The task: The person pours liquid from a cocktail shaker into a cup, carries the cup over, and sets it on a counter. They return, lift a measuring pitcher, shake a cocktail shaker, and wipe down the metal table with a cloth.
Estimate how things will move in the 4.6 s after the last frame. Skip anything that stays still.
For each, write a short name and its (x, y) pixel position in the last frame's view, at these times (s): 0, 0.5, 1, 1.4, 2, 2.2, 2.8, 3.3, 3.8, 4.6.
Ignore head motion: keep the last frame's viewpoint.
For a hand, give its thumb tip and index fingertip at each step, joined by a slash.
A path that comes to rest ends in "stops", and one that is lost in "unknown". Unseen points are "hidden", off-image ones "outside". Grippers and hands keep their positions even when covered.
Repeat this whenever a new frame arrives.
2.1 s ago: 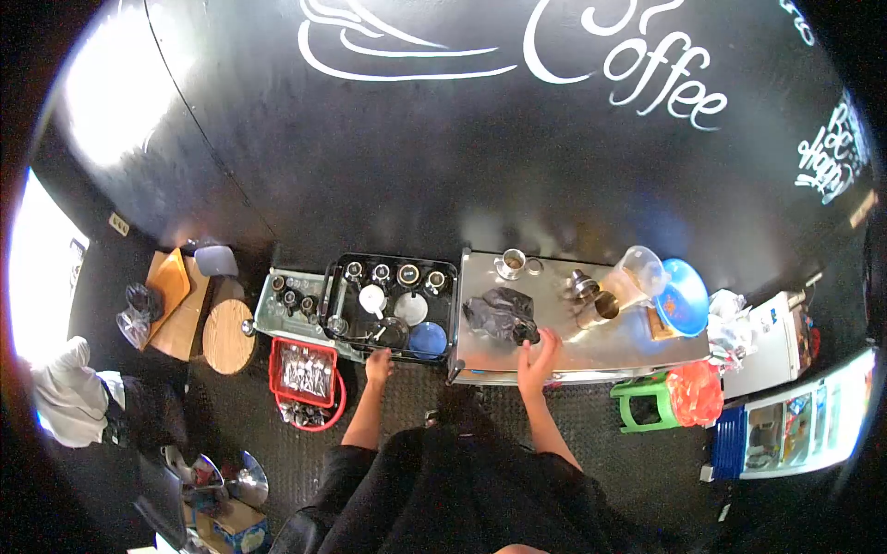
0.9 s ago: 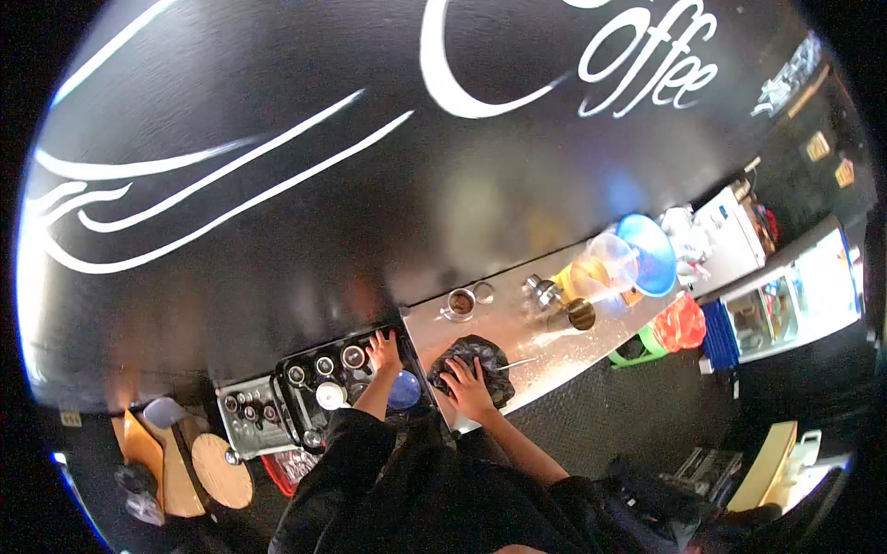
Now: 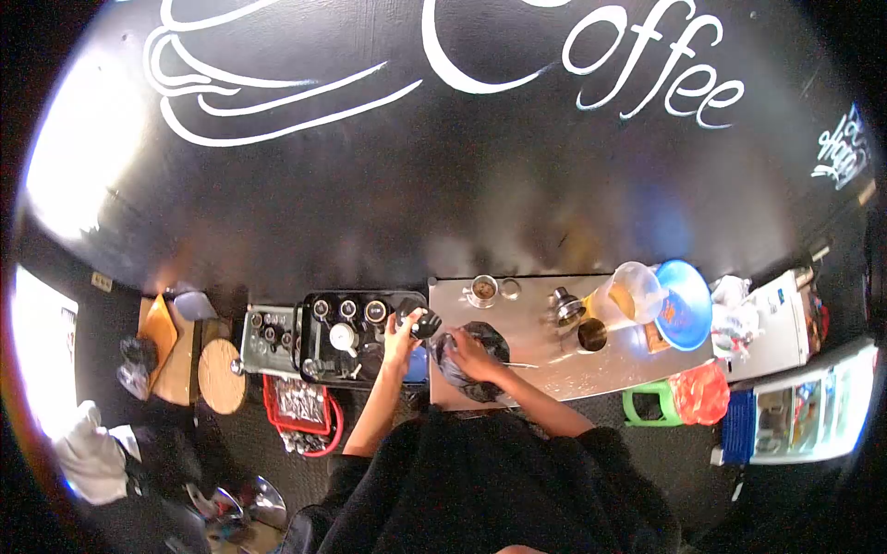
black mug with white interior: (420, 323) (526, 341) (559, 357) (550, 349) stops
steel cocktail shaker body: (589, 335) (589, 335) (589, 335) (588, 334) (580, 336) (574, 344) (567, 346) (577, 346) (568, 346) (584, 340)
left hand: (416, 313)/(401, 310) (538, 364)/(496, 326) (560, 379)/(550, 333) (551, 367)/(539, 328) (556, 375)/(541, 332) (547, 381)/(530, 341) (536, 389)/(530, 351) (533, 386)/(531, 348) (531, 383)/(531, 347) (537, 375)/(532, 334)
right hand: (446, 352)/(449, 328) (520, 362)/(527, 310) (552, 365)/(568, 324) (586, 343)/(608, 322) (574, 348)/(601, 321) (573, 364)/(592, 326) (572, 370)/(569, 330) (567, 372)/(558, 331) (553, 345)/(548, 335) (569, 355)/(558, 337)

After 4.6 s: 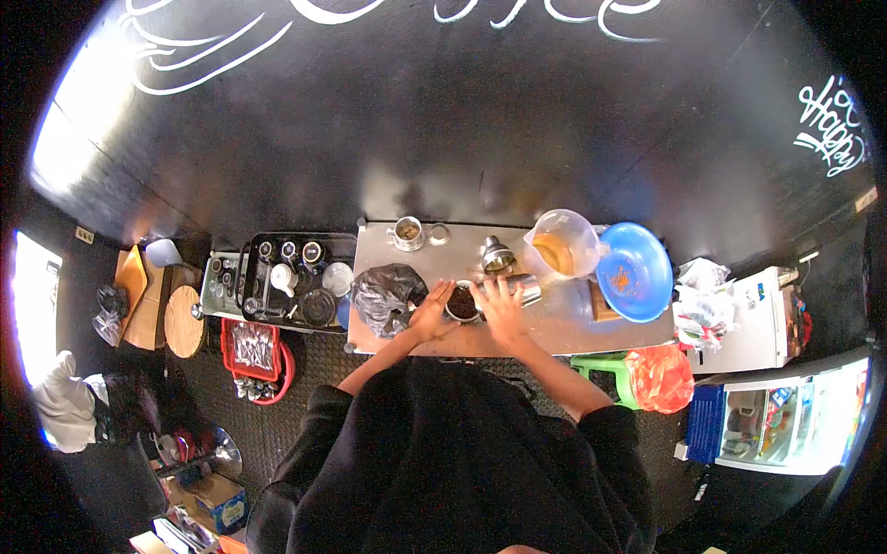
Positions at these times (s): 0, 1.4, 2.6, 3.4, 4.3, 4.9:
black mug with white interior: (463, 302) (463, 302) (376, 365) (223, 543) outside hidden
steel cocktail shaker body: (510, 292) (462, 248) (462, 248) (462, 248) hidden hidden
left hand: (456, 324)/(453, 279) (453, 333)/(437, 285) (355, 366)/(377, 355) (231, 553)/(231, 539) outside unknown
right hand: (486, 304)/(473, 283) (457, 279)/(490, 244) (382, 388)/(370, 336) (243, 550)/(204, 535) outside unknown

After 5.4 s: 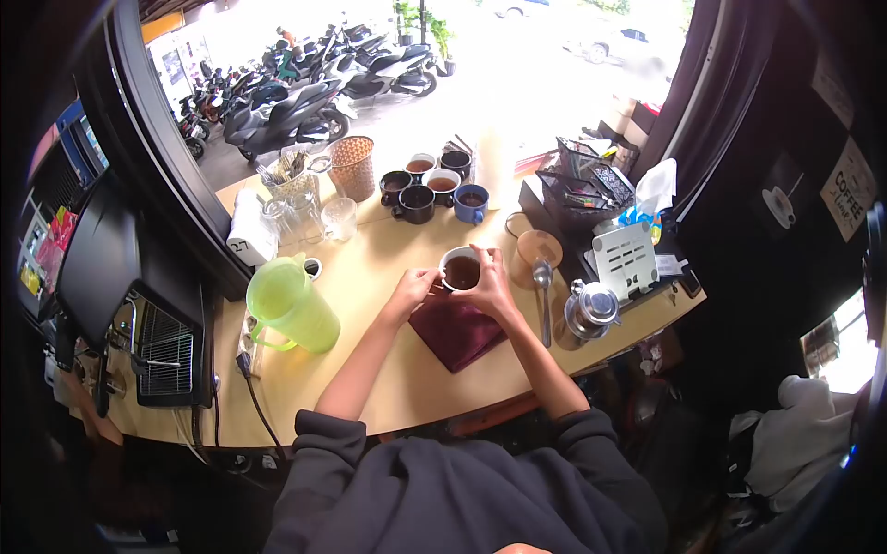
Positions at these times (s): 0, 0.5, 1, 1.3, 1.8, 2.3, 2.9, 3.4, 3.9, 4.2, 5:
black mug with white interior: (462, 271) (475, 246) (500, 234) (504, 225) (505, 217) (507, 212) (510, 211) (509, 214) (509, 214) (509, 214) hidden
maroon cloth: (457, 331) (457, 331) (460, 322) (471, 324) (476, 324) (476, 324) (475, 324) (469, 334) (486, 496) outside hidden
left hand: (438, 270)/(446, 280) (461, 245)/(465, 252) (485, 236)/(484, 237) (496, 230)/(493, 229) (501, 222)/(496, 223) (499, 215)/(495, 217) (501, 214)/(492, 215) (461, 294)/(465, 287) (478, 487)/(509, 473) outside unknown
right hand: (453, 297)/(475, 245) (472, 264)/(488, 217) (446, 340)/(451, 304) (437, 358)/(448, 306) (438, 359)/(448, 309) unknown

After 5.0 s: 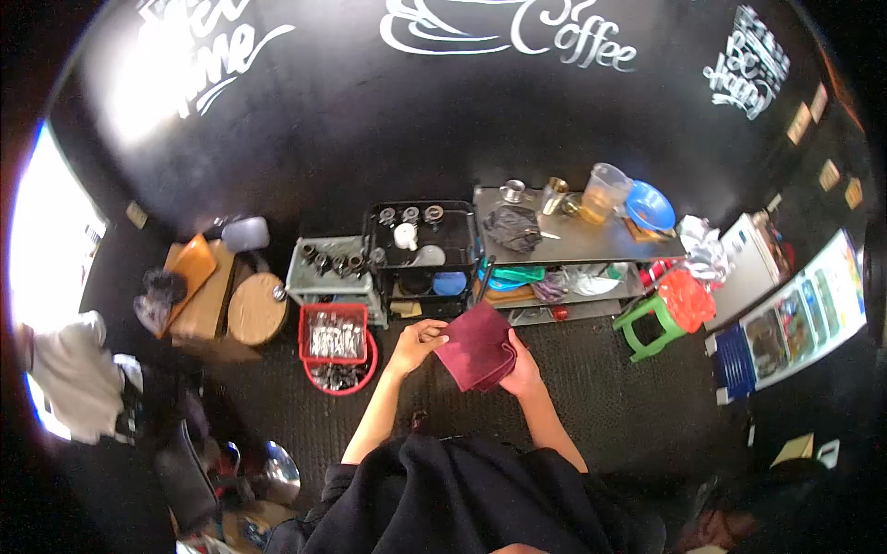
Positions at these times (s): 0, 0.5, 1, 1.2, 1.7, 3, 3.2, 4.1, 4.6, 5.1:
maroon cloth: (477, 346) (549, 307) (603, 246) (598, 234) (573, 233) stops
clear measuring pitcher: (603, 193) (603, 193) (603, 193) (603, 193) (603, 193) (633, 184) (651, 200) (671, 292) (640, 286) hidden
left hand: (445, 341)/(444, 325) (531, 288)/(531, 280) (566, 234)/(554, 226) (560, 210)/(542, 207) (564, 189)/(541, 176) (634, 190)/(622, 177) (650, 203)/(639, 192) (666, 278)/(662, 279) (642, 278)/(636, 276) (650, 262)/(650, 261)
right hand: (511, 328)/(486, 325) (565, 297)/(563, 291) (610, 235)/(611, 234) (606, 220)/(606, 224) (620, 205)/(617, 208) (660, 174)/(648, 168) (678, 192)/(669, 186) (692, 283)/(686, 282) (655, 275)/(649, 275) (659, 267)/(652, 268)

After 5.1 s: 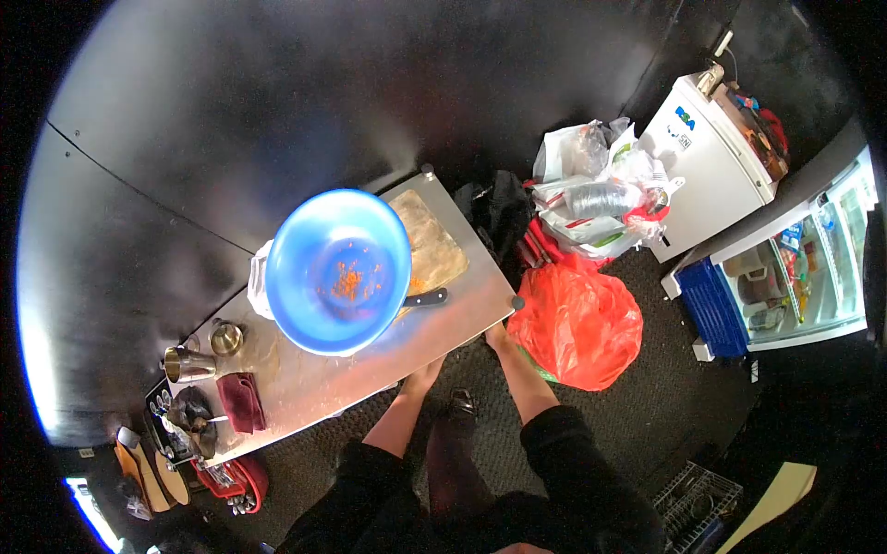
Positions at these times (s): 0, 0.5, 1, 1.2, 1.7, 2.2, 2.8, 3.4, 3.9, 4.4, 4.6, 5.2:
steel cocktail shaker body: (188, 364) (188, 364) (188, 364) (188, 364) (188, 364) (186, 364) (152, 364) (135, 385) (163, 351) (210, 314) (222, 303) (220, 311)
steel cocktail shaker top: (224, 337) (224, 337) (224, 337) (224, 337) (223, 334) (206, 331) (137, 336) (109, 346) (138, 320) (189, 301) stops
left hand: (425, 344)/(437, 328) (452, 386)/(456, 374) (243, 443)/(260, 430) (200, 448)/(210, 430) (194, 422)/(197, 409) (191, 376)/(160, 361) (146, 379)/(130, 351) (120, 399)/(113, 368) (158, 397)/(155, 375) (198, 415)/(191, 401) (196, 413)/(190, 401) (174, 377)/(153, 374)
right hand: (486, 298)/(480, 293) (482, 360)/(477, 352) (308, 415)/(310, 409) (232, 414)/(237, 407) (204, 357)/(210, 320) (184, 331)/(198, 331) (132, 362)/(123, 326) (106, 374)/(101, 339) (138, 355)/(137, 320) (190, 325)/(183, 283) (203, 319)/(196, 276) (173, 363)/(173, 356)

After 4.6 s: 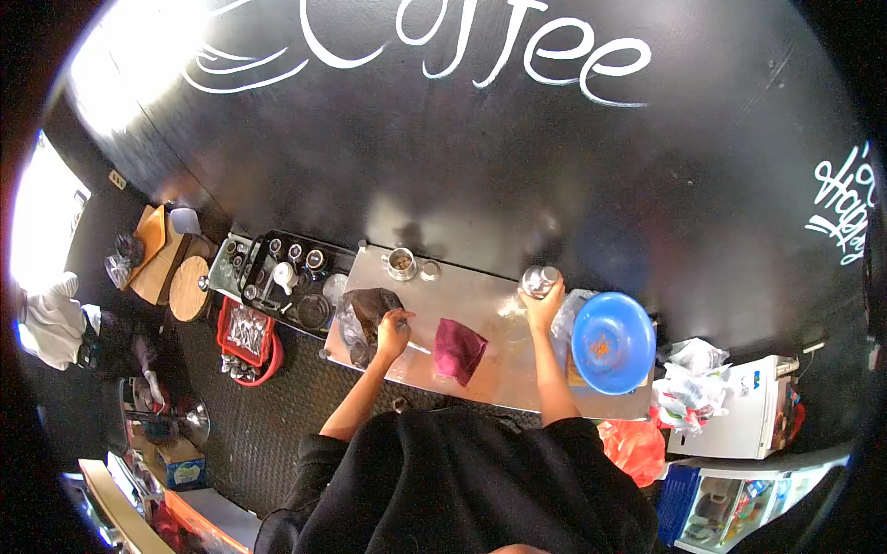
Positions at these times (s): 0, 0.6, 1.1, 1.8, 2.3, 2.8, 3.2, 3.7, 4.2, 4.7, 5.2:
small round steel lid: (430, 270) (430, 270) (424, 273) (423, 294) (424, 303) (423, 302) (427, 291) (390, 262) (392, 266) (392, 264) (392, 258)
left hand: (408, 328)/(412, 315) (403, 280)/(372, 253) (382, 272)/(383, 249) (388, 275)/(392, 256) (389, 276)/(392, 261) (388, 280)/(390, 265) (382, 284)/(383, 270) (379, 282)/(379, 273) (384, 279)/(383, 274) (382, 273)/(380, 268) (367, 334)/(369, 320)
right hand: (520, 291)/(555, 270) (452, 286)/(455, 281) (416, 283)/(428, 263) (417, 310)/(430, 280) (419, 315)/(430, 285) (420, 311)/(433, 284) (421, 311)/(430, 282) (396, 272)/(390, 244) (396, 280)/(386, 254) (393, 268)/(385, 258) (411, 304)/(416, 301)

